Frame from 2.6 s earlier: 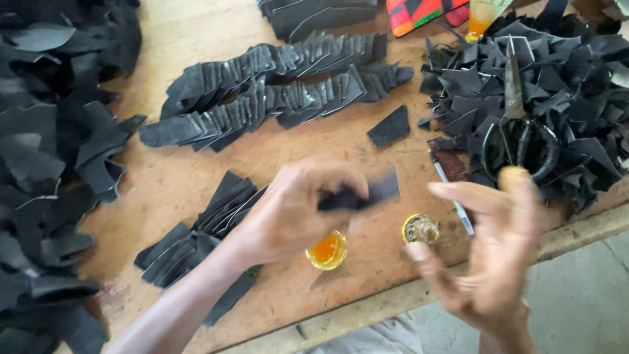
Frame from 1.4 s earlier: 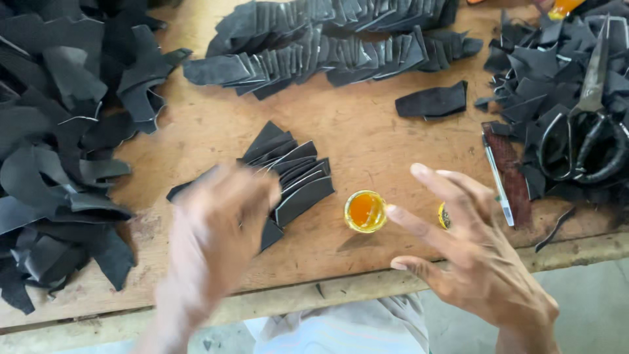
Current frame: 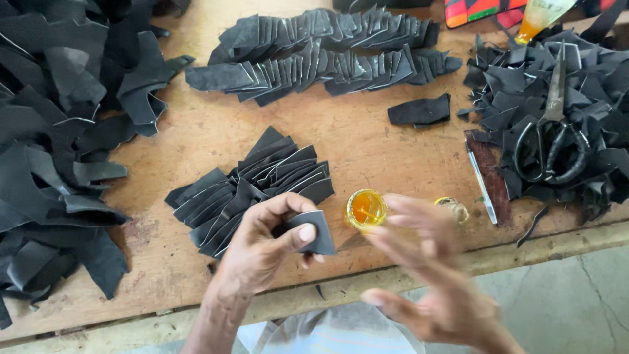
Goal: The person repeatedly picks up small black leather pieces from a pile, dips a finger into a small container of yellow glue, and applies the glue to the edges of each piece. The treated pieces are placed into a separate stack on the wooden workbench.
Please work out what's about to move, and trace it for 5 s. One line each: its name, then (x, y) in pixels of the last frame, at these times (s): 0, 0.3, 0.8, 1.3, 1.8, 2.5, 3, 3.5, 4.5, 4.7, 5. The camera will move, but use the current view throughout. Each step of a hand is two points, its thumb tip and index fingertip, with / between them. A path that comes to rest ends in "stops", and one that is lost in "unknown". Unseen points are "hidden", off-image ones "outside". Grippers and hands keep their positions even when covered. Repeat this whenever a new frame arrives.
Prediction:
small black leather piece: (309, 232) (326, 231) (312, 212) (316, 209) (401, 132) (430, 105) stops
small black leather piece: (313, 193) (313, 193) (313, 193) (313, 193) (313, 193) (313, 193) (313, 193) (320, 202) (318, 191) (312, 183) (309, 180)
left hand: (312, 227)/(315, 218) (330, 225)/(337, 215) (315, 202)/(320, 196) (307, 188)/(320, 193) (397, 156)/(398, 133) (416, 132)/(426, 112) (289, 229)/(304, 200) (304, 207)/(308, 201) (332, 198)/(326, 169) (331, 192)/(321, 162) (330, 189)/(319, 160)
right hand: (366, 301)/(368, 238) (338, 282)/(347, 213) (347, 281)/(342, 241) (340, 272)/(349, 217) (440, 253)/(476, 214) (429, 258)/(448, 214) (375, 264)/(368, 219) (385, 251)/(383, 221) (346, 254)/(363, 174) (351, 249)/(362, 192) (344, 251)/(349, 210)

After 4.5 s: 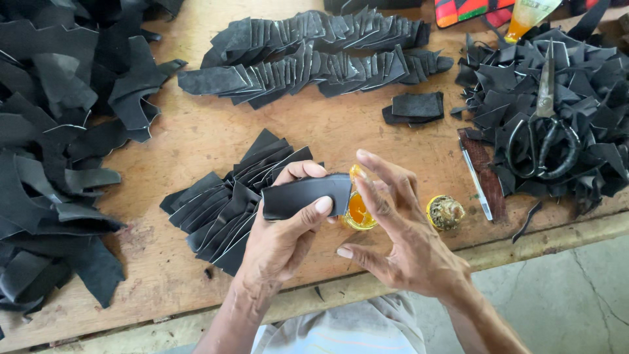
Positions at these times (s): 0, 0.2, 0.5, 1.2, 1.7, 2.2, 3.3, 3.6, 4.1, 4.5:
small black leather piece: (307, 198) (301, 190) (299, 188) (334, 197) (394, 224) (408, 121) (410, 98) stops
small black leather piece: (234, 256) (234, 256) (234, 256) (234, 256) (234, 256) (234, 256) (234, 256) (264, 241) (296, 241) (314, 244)
left hand: (325, 202)/(318, 174) (323, 196)/(313, 166) (322, 193)/(310, 164) (344, 198)/(337, 176) (384, 249)/(384, 226) (395, 148)/(404, 126) (259, 258)/(248, 228) (263, 253)/(258, 234) (309, 230)/(291, 209) (333, 239)/(314, 207)
right hand: (340, 257)/(354, 178) (344, 252)/(353, 196) (338, 254)/(340, 214) (358, 224)/(417, 157) (399, 237)/(455, 153) (458, 222)/(524, 178) (373, 255)/(368, 216) (365, 238)/(364, 209) (399, 273)/(423, 212) (356, 292)/(347, 228)

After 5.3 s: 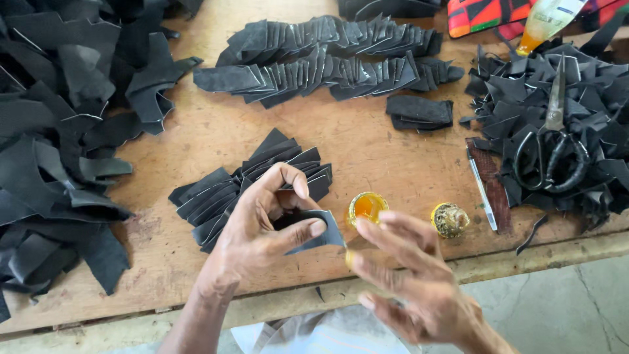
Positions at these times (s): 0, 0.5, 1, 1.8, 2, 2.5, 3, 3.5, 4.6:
small black leather piece: (311, 231) (316, 226) (357, 257) (424, 125) (420, 128) (417, 112) stops
small black leather piece: (311, 195) (311, 195) (311, 195) (311, 195) (311, 195) (311, 195) (311, 195) (285, 171) (327, 201)
left hand: (324, 226)/(304, 197) (330, 224)/(308, 196) (348, 262)/(342, 256) (406, 148)/(408, 133) (399, 151)/(408, 132) (297, 194)/(297, 188) (292, 221)/(307, 192) (303, 178)/(292, 172) (332, 200)/(340, 185)
right hand: (352, 298)/(351, 247) (350, 281)/(351, 231) (375, 257)/(417, 187) (479, 244)/(528, 206) (479, 248)/(526, 214) (403, 273)/(406, 224) (363, 245)/(359, 212) (393, 261)/(387, 226) (352, 255)/(367, 191)

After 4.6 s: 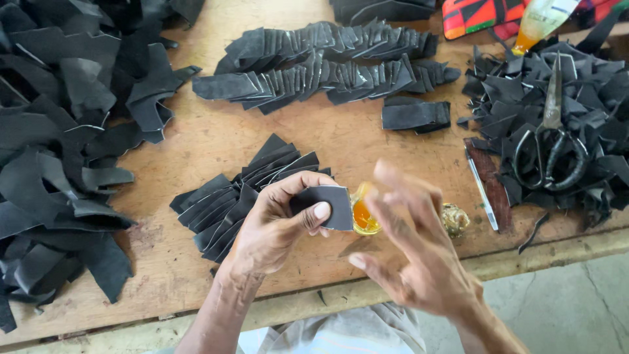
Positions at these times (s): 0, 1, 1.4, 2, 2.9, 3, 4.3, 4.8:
small black leather piece: (323, 207) (322, 205) (359, 161) (411, 132) (413, 111) stops
small black leather piece: hidden hidden (276, 232) (276, 232) (276, 232) (276, 232) (323, 233) (332, 228)
left hand: (328, 206)/(337, 191) (321, 201)/(331, 191) (347, 185)/(355, 163) (392, 154)/(407, 129) (269, 247)/(262, 219) (269, 255)/(260, 222) (322, 219)/(321, 205) (331, 211)/(329, 199)
right hand: (350, 260)/(362, 197) (340, 263)/(350, 203) (397, 286)/(406, 242) (420, 279)/(430, 237) (379, 266)/(368, 219) (375, 260)/(367, 219) (354, 289)/(353, 224) (348, 270)/(355, 208)

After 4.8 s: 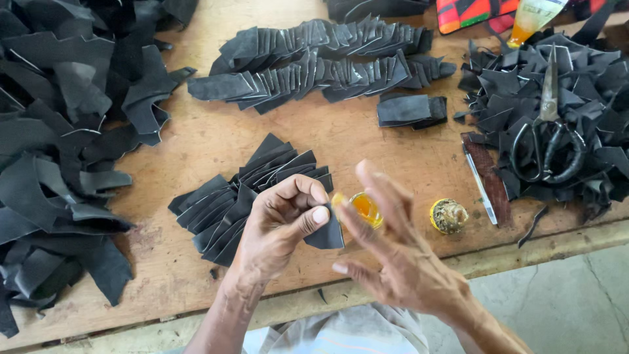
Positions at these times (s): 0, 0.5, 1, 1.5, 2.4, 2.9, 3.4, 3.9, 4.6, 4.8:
small black leather piece: (323, 229) (328, 230) (323, 225) (373, 144) (409, 104) stops
small black leather piece: (311, 199) (311, 199) (311, 199) (311, 199) (311, 199) (311, 199) (292, 176) (319, 196) (333, 196) (328, 192)
left hand: (325, 213)/(323, 200) (329, 221)/(326, 201) (316, 212)/(311, 207) (374, 175)/(363, 149) (338, 149)/(338, 142) (291, 217)/(296, 181) (293, 203)/(267, 150) (315, 199)/(312, 178) (330, 201)/(338, 178) (328, 198)/(333, 174)
right hand: (343, 270)/(348, 209) (339, 255)/(345, 199) (365, 234)/(382, 179) (455, 240)/(511, 194) (391, 275)/(387, 221) (362, 249)/(364, 216) (394, 269)/(384, 226) (369, 274)/(385, 198) (350, 245)/(369, 180) (350, 243)/(361, 193)

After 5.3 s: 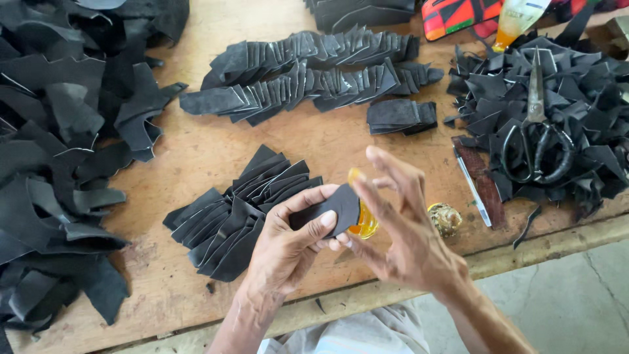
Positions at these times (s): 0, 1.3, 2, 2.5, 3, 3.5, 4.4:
small glass jar of yellow glue: (363, 220) (363, 220) (363, 220) (363, 220) (355, 217) (342, 215) (342, 215)
small black leather piece: (329, 211) (381, 130) (377, 115) stops
small black leather piece: (235, 260) (235, 260) (235, 260) (235, 260) (267, 248) (299, 249) (306, 243)
left hand: (330, 214)/(337, 191) (364, 151)/(380, 130) (272, 197)/(273, 195) (266, 262)/(256, 234) (264, 260)/(270, 241) (304, 242)/(300, 225) (313, 235)/(309, 216)
right hand: (342, 241)/(357, 182) (447, 270)/(470, 224) (400, 268)/(408, 213) (361, 259)/(357, 220) (356, 245)/(362, 218) (391, 286)/(405, 235) (338, 292)/(334, 247)

